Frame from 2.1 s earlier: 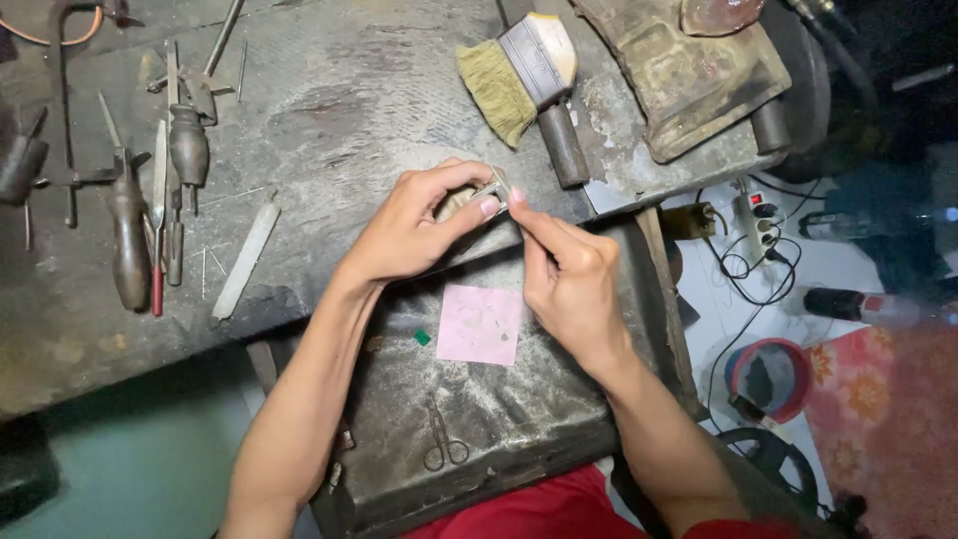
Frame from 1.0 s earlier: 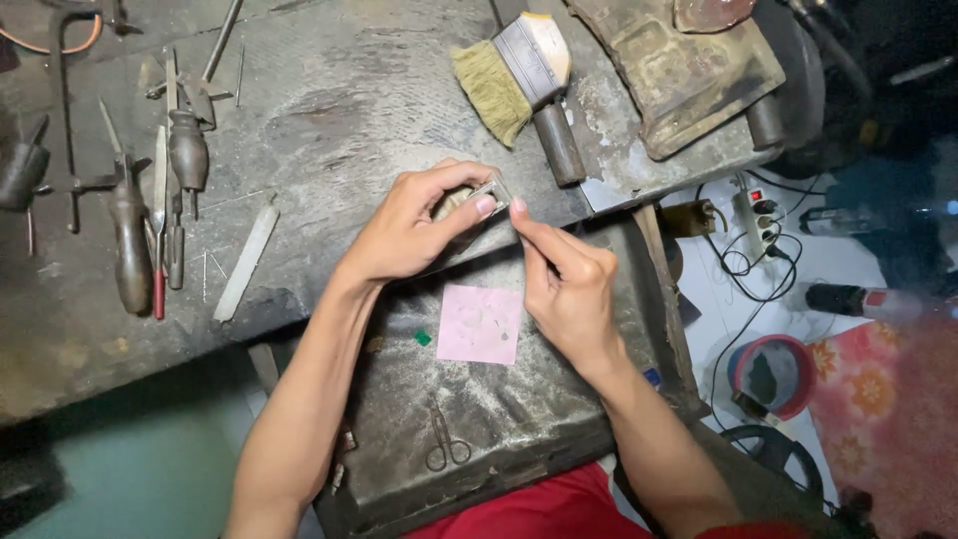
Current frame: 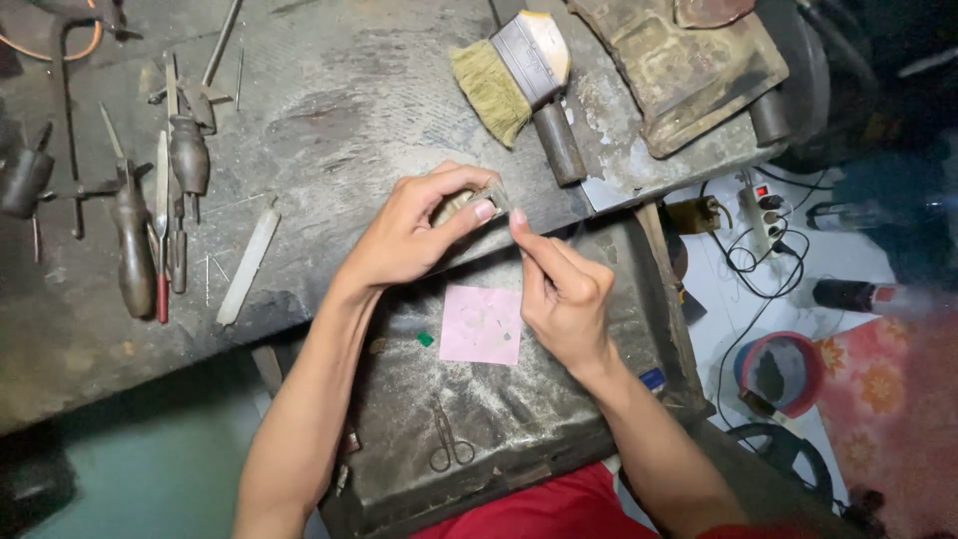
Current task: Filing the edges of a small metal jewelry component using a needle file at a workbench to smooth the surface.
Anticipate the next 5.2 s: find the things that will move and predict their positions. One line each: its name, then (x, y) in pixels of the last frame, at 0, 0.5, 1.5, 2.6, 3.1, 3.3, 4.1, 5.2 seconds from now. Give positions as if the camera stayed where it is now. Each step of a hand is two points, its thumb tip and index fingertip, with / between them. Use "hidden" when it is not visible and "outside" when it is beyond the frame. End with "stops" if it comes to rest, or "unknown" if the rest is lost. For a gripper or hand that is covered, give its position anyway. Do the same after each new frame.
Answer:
small rectangular silver jewelry component: (491, 202) (493, 206) (479, 190) (474, 190) (487, 194) stops
thin steel needle file: (507, 204) (513, 219) (592, 213) (546, 226) (522, 201) (510, 196) (515, 209) outside
wide paintbrush with yellow handle stub: (510, 78) (510, 78) (510, 78) (510, 78) (510, 78) (510, 78) (510, 78) (477, 65)
left hand: (490, 209)/(505, 190) (491, 212)/(508, 193) (495, 218)/(467, 177) (495, 198)/(455, 183) (481, 195)/(492, 172) (486, 200)/(495, 179) stops
right hand: (527, 243)/(505, 237) (532, 262)/(514, 256) (587, 242)/(612, 202) (541, 259)/(537, 238) (538, 218)/(524, 189) (536, 221)/(519, 196) (534, 238)/(517, 222) (471, 49)/(502, 37)

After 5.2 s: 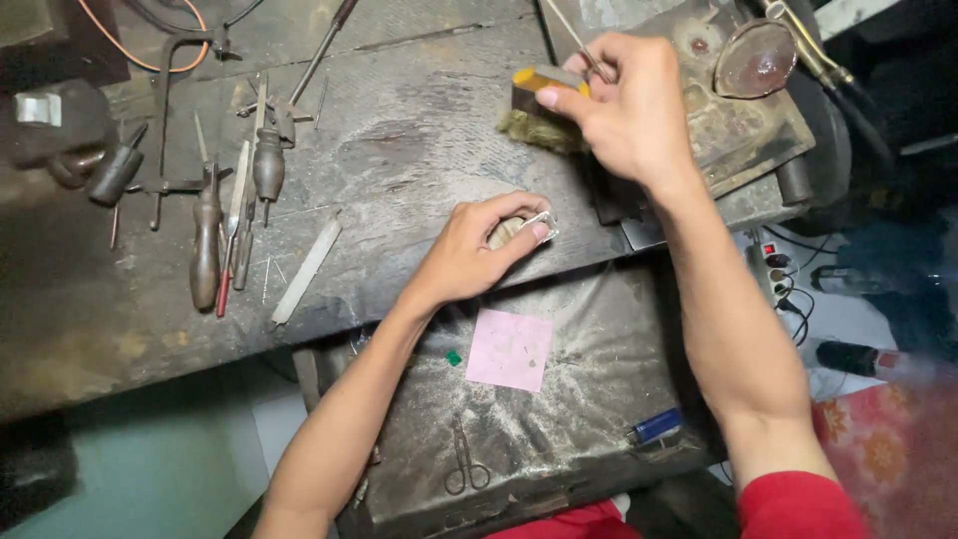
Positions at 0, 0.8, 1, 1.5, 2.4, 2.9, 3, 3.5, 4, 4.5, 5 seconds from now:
thin steel needle file: (573, 36) (396, 5) (516, 97) (570, 231) (564, 246) (565, 244) (562, 235) (556, 221) stops
wide paintbrush with yellow handle stub: (546, 108) (355, 89) stops
right hand: (540, 94)/(570, 87) (411, 13)/(409, 20) (554, 135)/(521, 103) (596, 266)/(576, 238) (583, 279)/(570, 254) (586, 283)/(570, 267) (580, 276)/(565, 261) (574, 257)/(556, 249) (570, 250)/(551, 242) (573, 255)/(555, 247) (574, 260)/(555, 253)

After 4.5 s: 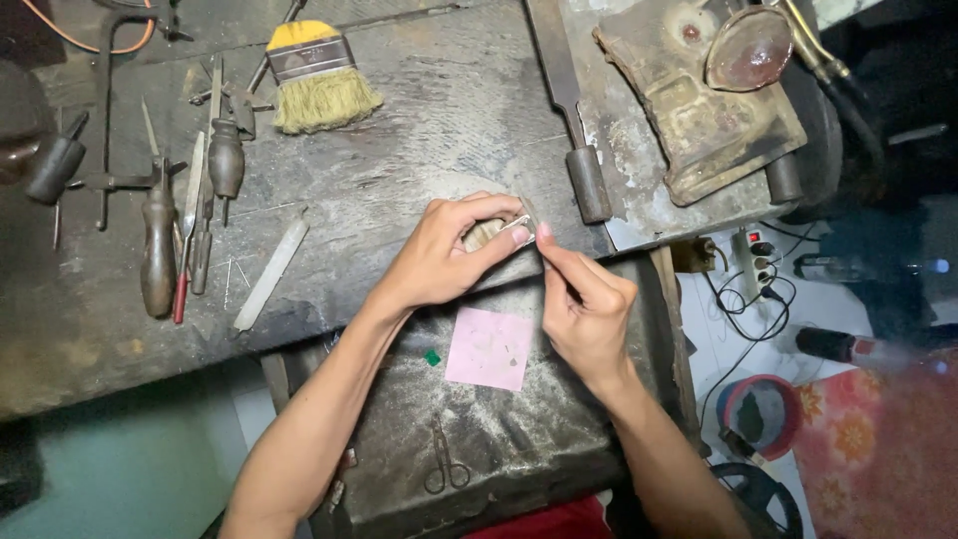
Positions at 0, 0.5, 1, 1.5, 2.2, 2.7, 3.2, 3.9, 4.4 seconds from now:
thin steel needle file: (534, 217) (536, 223) (543, 237) (546, 247) (552, 250) (549, 240) (544, 241) (543, 247) (547, 252)
right hand: (553, 258)/(534, 250) (554, 263)/(534, 256) (566, 277)/(543, 268) (572, 286)/(550, 277) (592, 291)/(566, 286) (585, 276)/(557, 270) (563, 283)/(545, 275) (562, 291)/(545, 282) (570, 296)/(553, 289)

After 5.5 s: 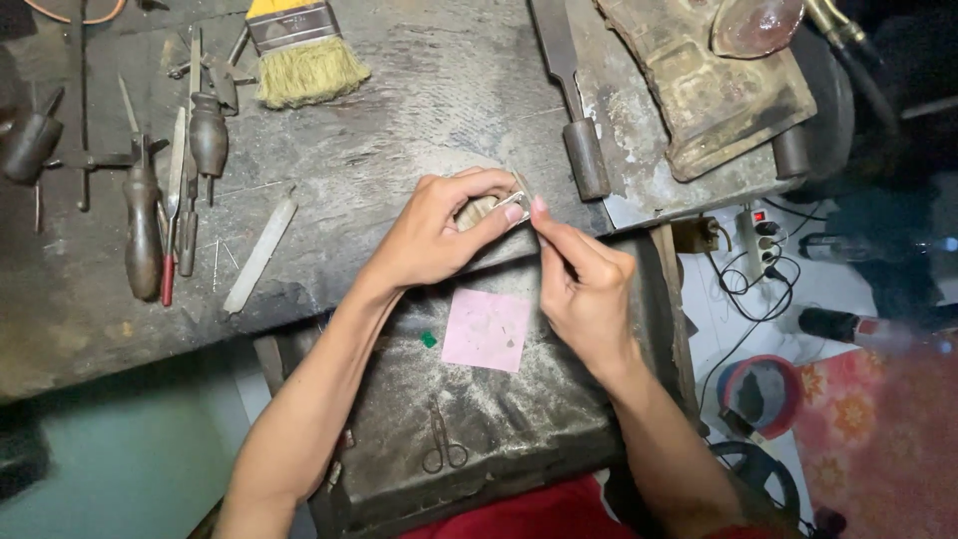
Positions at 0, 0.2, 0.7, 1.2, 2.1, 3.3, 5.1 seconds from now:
thin steel needle file: (528, 195) (542, 220) (544, 226) (540, 214) (537, 207) (532, 198) hidden
right hand: (548, 235)/(527, 227) (565, 268)/(545, 259) (570, 271)/(548, 262) (567, 256)/(545, 249) (556, 251)/(536, 245) (552, 245)/(532, 236) unknown

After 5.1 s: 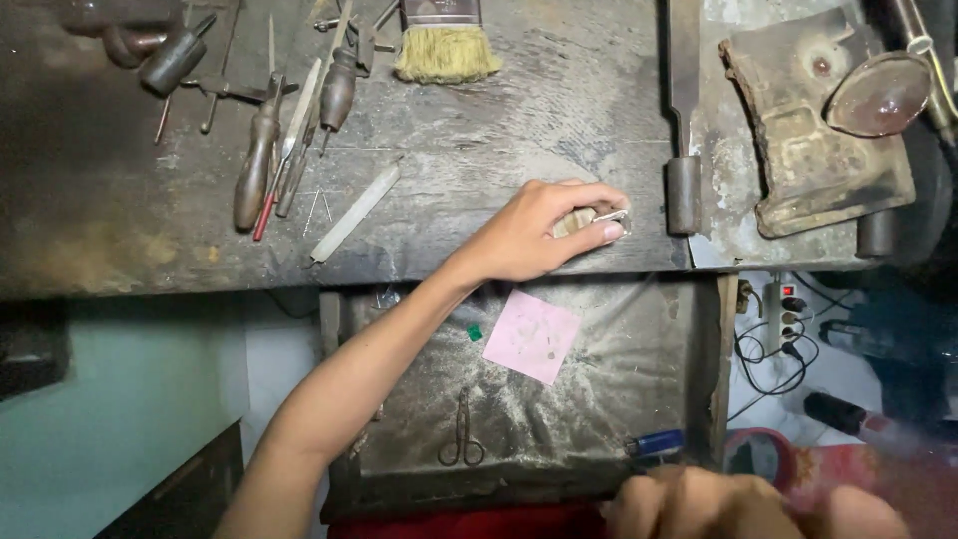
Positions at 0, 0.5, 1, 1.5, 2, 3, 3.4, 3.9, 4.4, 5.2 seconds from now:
thin steel needle file: hidden hidden hidden (641, 241) (637, 227) (640, 246) (638, 238) (637, 217) (637, 223) (646, 247)

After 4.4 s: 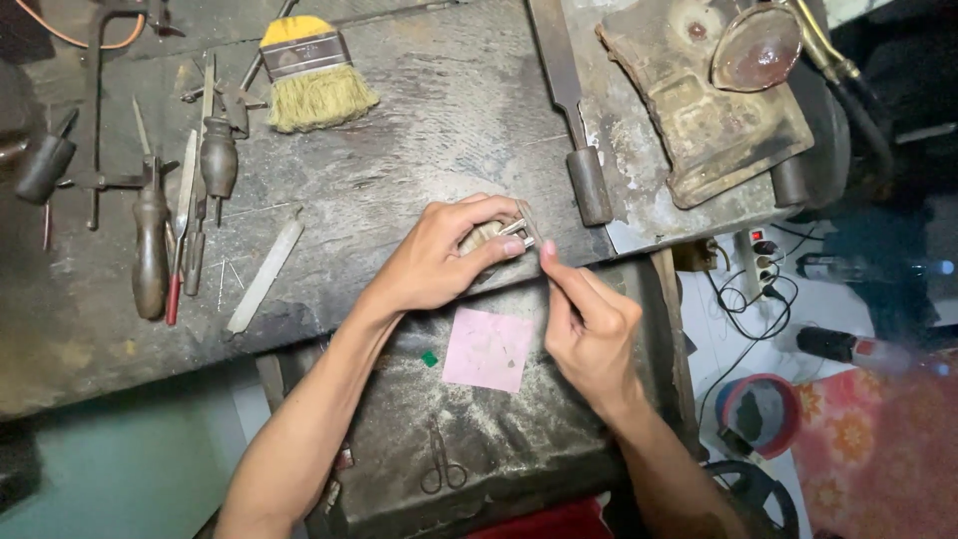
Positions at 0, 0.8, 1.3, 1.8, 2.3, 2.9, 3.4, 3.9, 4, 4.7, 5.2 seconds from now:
small rectangular silver jewelry component: (518, 234) (521, 233) (522, 233) (520, 234) (521, 233) (521, 233) (521, 235) (505, 226) (497, 220) (482, 216) (484, 219)
thin steel needle file: (534, 229) (547, 252) (544, 254) (534, 227) (553, 255) (553, 254) (609, 244) (565, 257) (553, 256) (507, 235) (508, 245)
left hand: (518, 244)/(533, 220) (518, 245)/(533, 213) (518, 243)/(534, 214) (516, 244)/(532, 216) (517, 245)/(534, 214) (518, 244)/(534, 216) (519, 247)/(529, 221) (519, 250)/(509, 204) (514, 245)/(498, 197) (499, 239)/(488, 195) (501, 239)/(488, 200)
right hand: (557, 273)/(534, 267) (571, 288)/(556, 263) (561, 289)/(547, 276) (556, 269)/(535, 263) (593, 285)/(566, 280) (602, 283)/(571, 278) (640, 290)/(621, 270) (577, 292)/(571, 269) (560, 294)/(556, 265) (514, 296)/(515, 257) (509, 283)/(512, 244)

